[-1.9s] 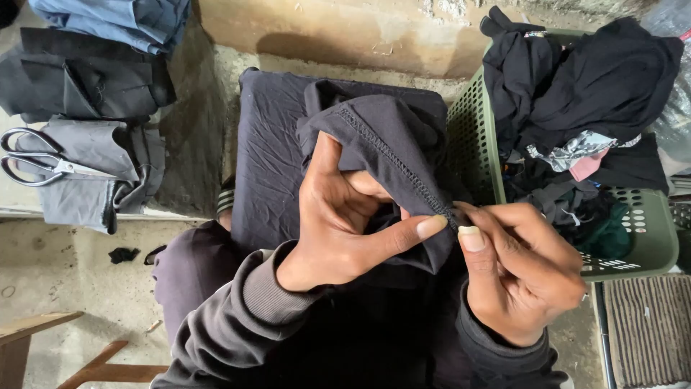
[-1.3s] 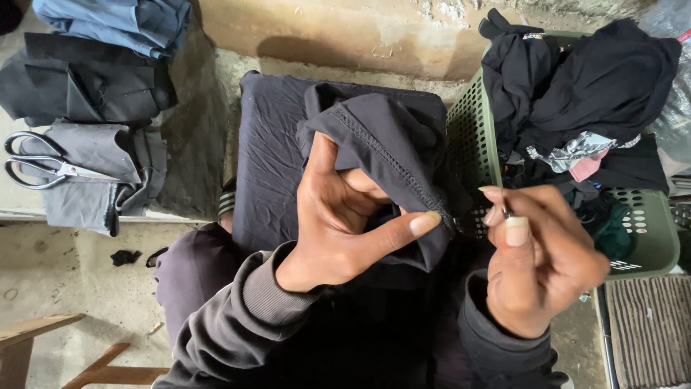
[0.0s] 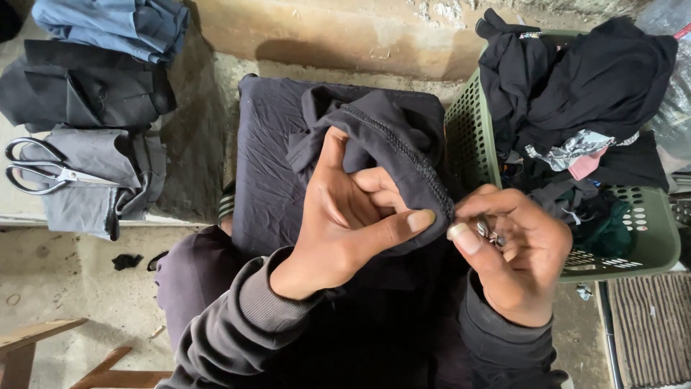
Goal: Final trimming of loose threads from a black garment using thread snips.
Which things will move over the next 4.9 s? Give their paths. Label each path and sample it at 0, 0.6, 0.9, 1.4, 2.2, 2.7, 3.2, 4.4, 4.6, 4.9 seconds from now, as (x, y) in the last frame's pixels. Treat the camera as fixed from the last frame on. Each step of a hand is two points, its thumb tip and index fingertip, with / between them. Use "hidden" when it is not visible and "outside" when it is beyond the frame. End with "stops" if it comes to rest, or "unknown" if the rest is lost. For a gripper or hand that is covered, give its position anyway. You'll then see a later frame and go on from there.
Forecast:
small metal thread snips: (488, 232) (496, 227) (564, 200) (466, 229) (505, 237) (501, 234) (504, 215) (494, 251) (494, 232) (469, 221)
left hand: (424, 221)/(378, 151) (439, 235)/(389, 153) (435, 234)/(383, 146) (407, 223)/(360, 133) (428, 199)/(427, 232) (434, 231)/(442, 186) (417, 192)/(414, 209) (417, 210)/(360, 229) (424, 213)/(382, 230) (433, 224)/(425, 215)
right hand: (457, 227)/(460, 217) (460, 208)/(460, 202) (518, 178)/(503, 197) (423, 235)/(424, 208) (463, 226)/(470, 229) (467, 224)/(475, 231) (468, 204)/(474, 206) (458, 222)/(456, 218) (500, 250)/(481, 196) (476, 224)/(467, 195)

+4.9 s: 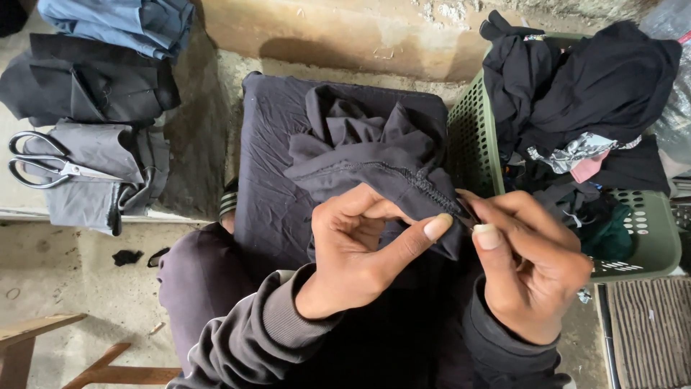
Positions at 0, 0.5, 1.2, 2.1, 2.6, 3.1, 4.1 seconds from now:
right hand: (481, 224)/(473, 195) (478, 213)/(474, 205) (477, 213)/(469, 203) stops

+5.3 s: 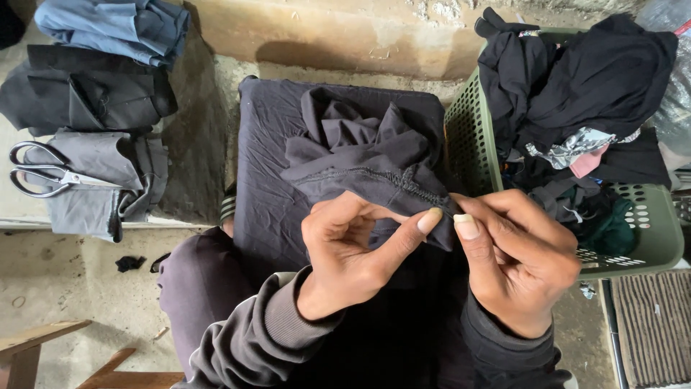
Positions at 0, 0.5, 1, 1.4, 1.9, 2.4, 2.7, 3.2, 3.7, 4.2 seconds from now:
right hand: (464, 213)/(460, 197) (466, 213)/(461, 197) (467, 214)/(461, 203) (472, 216)/(468, 197) (470, 211)/(468, 184) (464, 216)/(464, 201) (464, 217)/(462, 199) (465, 217)/(461, 198) (466, 216)/(460, 205) (471, 222)/(468, 193)

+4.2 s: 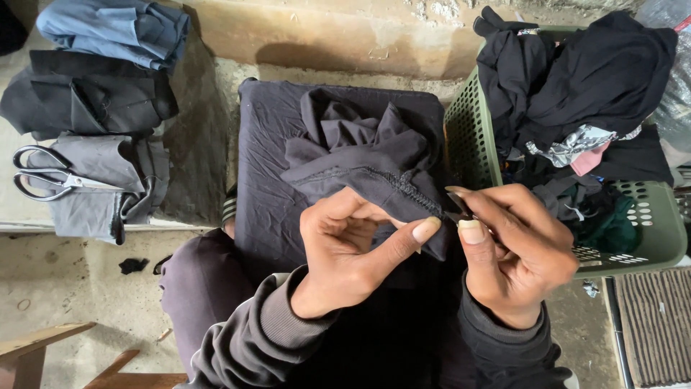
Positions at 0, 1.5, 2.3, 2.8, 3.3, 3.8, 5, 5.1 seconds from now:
small metal thread snips: (466, 211) (526, 255) (479, 228) (478, 227) (477, 227) (486, 252) (507, 248) (509, 245)
left hand: (431, 231)/(408, 228) (447, 244)/(416, 241) (437, 236)/(424, 232) (437, 236)/(421, 233) (435, 239)/(422, 232) (435, 236)/(425, 235) (436, 233)/(428, 231) (437, 235)/(421, 235)
right hand: (468, 220)/(465, 191) (493, 234)/(488, 226) (477, 236)/(485, 206) (475, 237)/(480, 207) (475, 236)/(480, 206) (442, 228)/(461, 204) (466, 213)/(472, 215) (475, 207)/(477, 212)

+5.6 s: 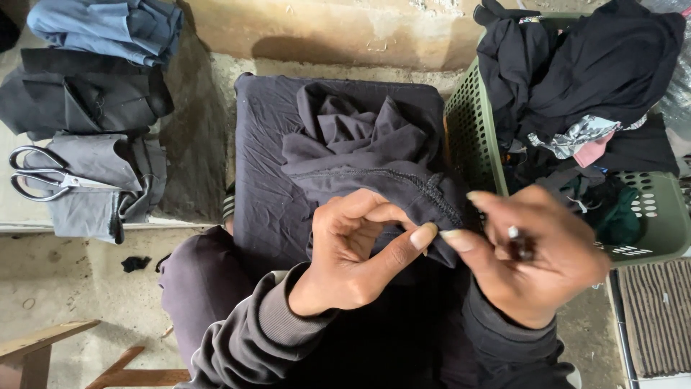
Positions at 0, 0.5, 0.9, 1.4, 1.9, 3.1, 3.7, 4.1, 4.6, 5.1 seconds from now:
small metal thread snips: (518, 244) (503, 245) (589, 210) (494, 247) (575, 202) (503, 221) (509, 215) (511, 216) (503, 217) (489, 243)
left hand: (430, 231)/(415, 237) (427, 231)/(418, 233) (415, 227)/(409, 226) (423, 228)/(424, 227) (404, 228)/(408, 197) (428, 228)/(401, 199) (438, 235)/(415, 206) (428, 232)/(419, 201) (419, 226)/(418, 199) (432, 249)/(424, 214)
right hand: (452, 224)/(479, 195) (456, 211)/(461, 213) (542, 171)/(521, 225) (444, 211)/(449, 206) (538, 158)/(518, 195) (455, 215)/(461, 213) (459, 200)/(472, 225) (465, 203)/(470, 220) (513, 234)/(475, 188) (479, 252)/(498, 215)

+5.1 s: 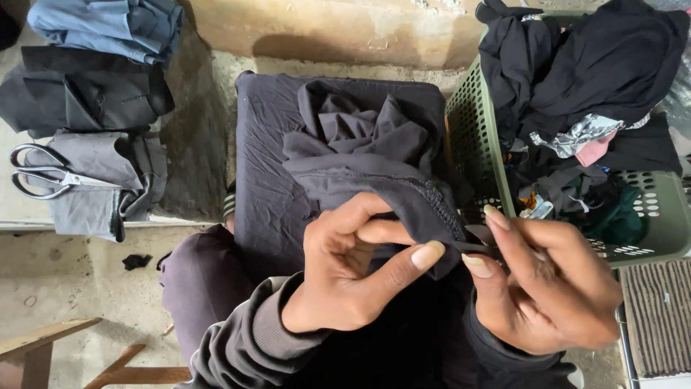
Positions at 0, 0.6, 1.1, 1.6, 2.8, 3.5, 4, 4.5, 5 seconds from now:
small metal thread snips: (491, 244) (480, 235) (477, 232) (491, 229) (499, 237) (481, 227) (532, 203) (515, 207) (484, 218)
left hand: (434, 250)/(426, 214) (440, 249)/(424, 217) (438, 245)/(423, 220) (410, 224)/(397, 189) (430, 238)/(410, 199) (413, 209)/(387, 169) (438, 222)/(437, 222) (432, 231)/(434, 228) (407, 233)/(418, 208)
right hand: (481, 253)/(500, 216) (479, 239)/(488, 212) (482, 235)/(487, 214) (477, 242)/(467, 205) (455, 226)/(463, 238) (431, 218)/(444, 229) (486, 188)/(489, 215) (472, 190)/(494, 228) (442, 216)/(446, 215)

